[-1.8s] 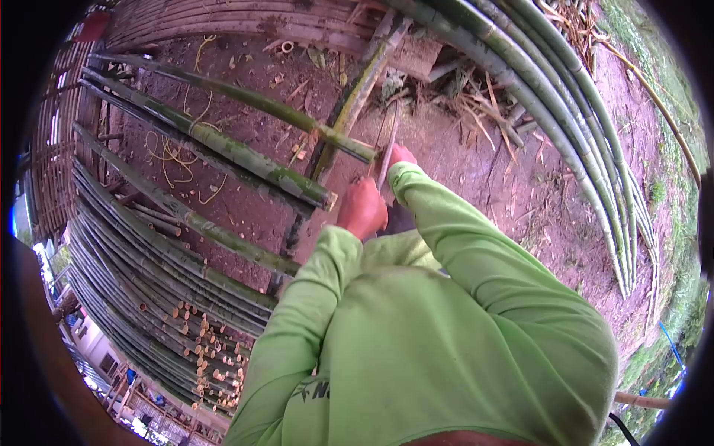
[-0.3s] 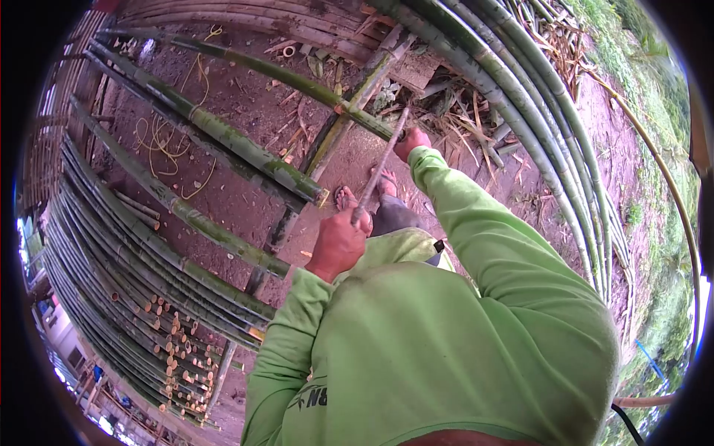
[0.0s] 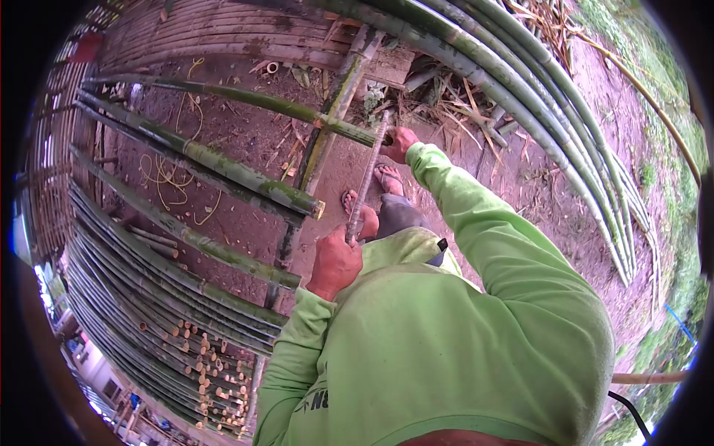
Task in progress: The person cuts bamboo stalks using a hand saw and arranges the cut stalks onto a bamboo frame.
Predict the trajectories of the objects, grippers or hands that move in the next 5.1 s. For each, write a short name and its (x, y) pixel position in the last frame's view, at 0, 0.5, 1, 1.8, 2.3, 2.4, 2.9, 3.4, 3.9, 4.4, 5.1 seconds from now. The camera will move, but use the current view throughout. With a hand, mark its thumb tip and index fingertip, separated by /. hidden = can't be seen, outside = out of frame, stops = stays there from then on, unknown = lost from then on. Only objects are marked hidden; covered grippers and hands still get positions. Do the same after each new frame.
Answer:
bow saw with orange blade: (369, 176) (370, 175) (359, 195) (347, 189) (347, 212) (334, 232) (319, 187) (241, 252) (237, 277) (230, 245) (232, 271)
thick green bamboo pole: (206, 158) (206, 158) (206, 158) (206, 158) (206, 158) (206, 158) (206, 158) (206, 158) (173, 151) (233, 156) (259, 218)
slender green bamboo pole: (251, 98) (256, 105) (243, 115) (236, 126) (237, 125) (237, 126) (229, 109) stops
short bamboo offcut: (388, 139) (386, 145) (382, 152) (376, 172) (377, 168) (376, 170) (406, 90) outside (159, 16) stops
left hand: (356, 240)/(349, 241) (353, 241)/(346, 243) (344, 269)/(338, 273) (331, 265)/(323, 269) (322, 279)/(316, 281) (311, 299)/(304, 301) (306, 273)/(297, 279) (281, 314)/(278, 323) (289, 323)/(289, 333) (270, 302)/(267, 310) (281, 322)/(280, 330)
right hand: (378, 151)/(388, 145) (376, 151)/(384, 152) (380, 156)/(386, 150) (369, 175)/(377, 180) (367, 171)/(381, 176) (368, 172)/(381, 177) (362, 173)/(368, 170) outside (283, 216)/(274, 172) (404, 232)/(405, 213) (405, 289)/(410, 236)

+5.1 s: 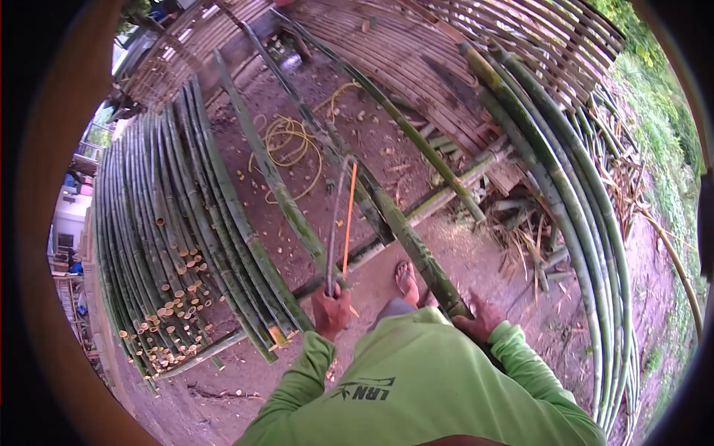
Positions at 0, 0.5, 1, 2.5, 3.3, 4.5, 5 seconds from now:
bow saw with orange blade: (341, 223) (362, 253) (379, 264) (384, 230) (383, 240) (405, 212) (408, 209)
thick green bamboo pole: (385, 206) (430, 234) (470, 259) (453, 304) (447, 305) (399, 235) (402, 234)
left hand: (343, 291)/(337, 297) (360, 321)/(351, 327) (365, 334)/(356, 340) (349, 277)/(343, 280) (348, 284)/(345, 281) (368, 254)/(368, 251) (377, 242)/(377, 239)
right hand: (459, 321)/(478, 287) (515, 358)/(522, 342) (468, 294)/(488, 263) (412, 265)/(418, 241) (406, 258)/(409, 247) (412, 246)/(418, 235) (413, 244)/(419, 234)

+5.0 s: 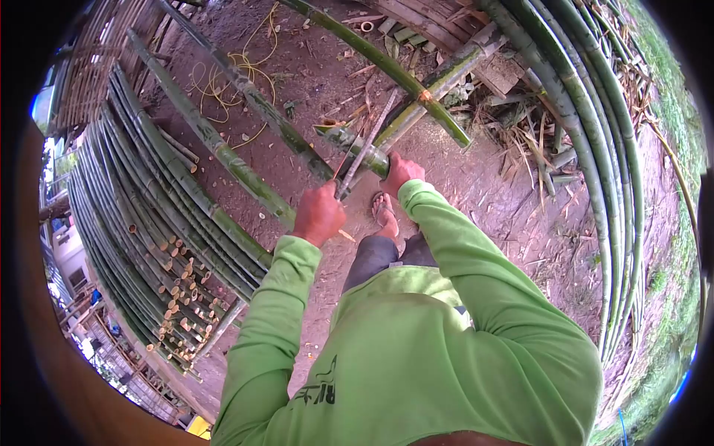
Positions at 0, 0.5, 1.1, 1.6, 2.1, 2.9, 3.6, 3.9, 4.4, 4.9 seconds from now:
bow saw with orange blade: (367, 145) (340, 202) (369, 140) (364, 134) (369, 133) (332, 212) (366, 131) (360, 121) (343, 178) (356, 154)
thick green bamboo pole: (376, 159) (372, 158) (372, 158) (373, 158) (372, 158) (373, 160) (371, 158) (341, 136) (374, 157) (364, 173)
left hand: (334, 201)/(333, 196) (307, 279)/(304, 270) (338, 192)/(335, 188) (339, 183)/(337, 179) (346, 177)/(344, 173) (297, 292)/(297, 284) (338, 180)/(335, 177) (363, 166)/(360, 164) (317, 230)/(314, 226) (353, 187)/(351, 185)
right hand: (388, 179)/(393, 163) (387, 180)/(394, 166) (388, 182)/(392, 165) (388, 180)/(394, 163) (387, 180)/(393, 162) (387, 183)/(392, 164) (385, 182)/(389, 160) (386, 178)/(395, 162) (387, 178)/(393, 160) (370, 198)/(378, 172)

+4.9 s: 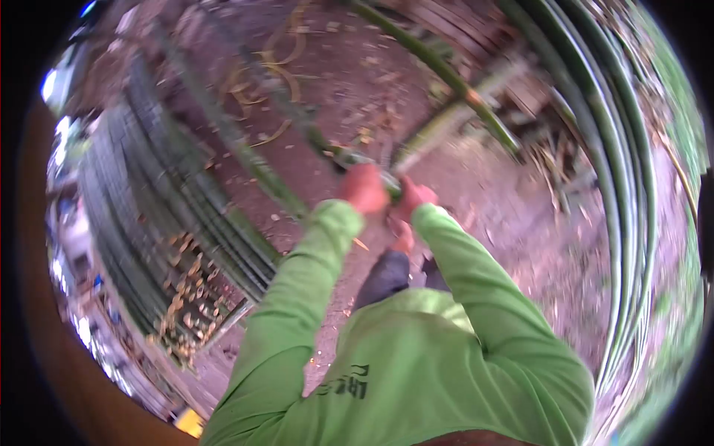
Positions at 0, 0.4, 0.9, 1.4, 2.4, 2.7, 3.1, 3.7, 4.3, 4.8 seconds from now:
bow saw with orange blade: (385, 162) (412, 138) (386, 199) (377, 211) (303, 285) (287, 292) (280, 267) (231, 252) (227, 227) (253, 237)
thick green bamboo pole: (388, 182) (413, 157) (417, 159) (416, 157) (442, 180) (394, 115) (370, 96) (234, 46) (228, 66) (277, 131)
left hand: (380, 195)/(377, 193) (390, 182)/(390, 179) (355, 260)/(355, 256) (350, 272)/(350, 266) (320, 353)/(315, 361) (312, 363)/(308, 373) (302, 334)/(299, 342) (263, 318)/(261, 329) (264, 294)/(262, 305) (286, 297)/(281, 309)
right hand: (393, 207)/(403, 182) (426, 186)/(436, 169) (429, 186)/(436, 168) (427, 187)/(435, 165) (454, 215)/(465, 197) (452, 221)/(471, 186) (460, 231)/(469, 213) (309, 107)/(322, 46) (320, 155)/(335, 119) (303, 176)/(313, 147)

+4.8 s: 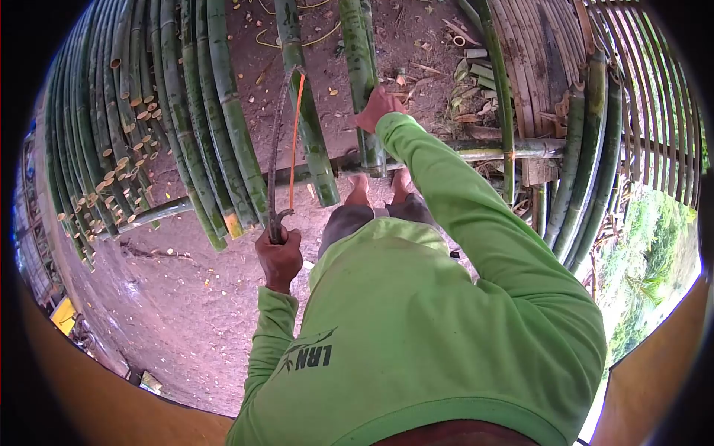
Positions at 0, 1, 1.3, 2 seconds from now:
bow saw with orange blade: (284, 151) (240, 154) (234, 170) (219, 221)
thick green bamboo pole: (359, 61) (278, 11) (248, 8) (161, 60)
left hand: (294, 230)/(285, 242) (281, 224)/(262, 228) (275, 240)/(253, 244) (251, 274)/(251, 286)
right hand: (357, 118)/(379, 98) (278, 158)/(279, 154) (263, 93)/(258, 104) (169, 102)/(186, 85)

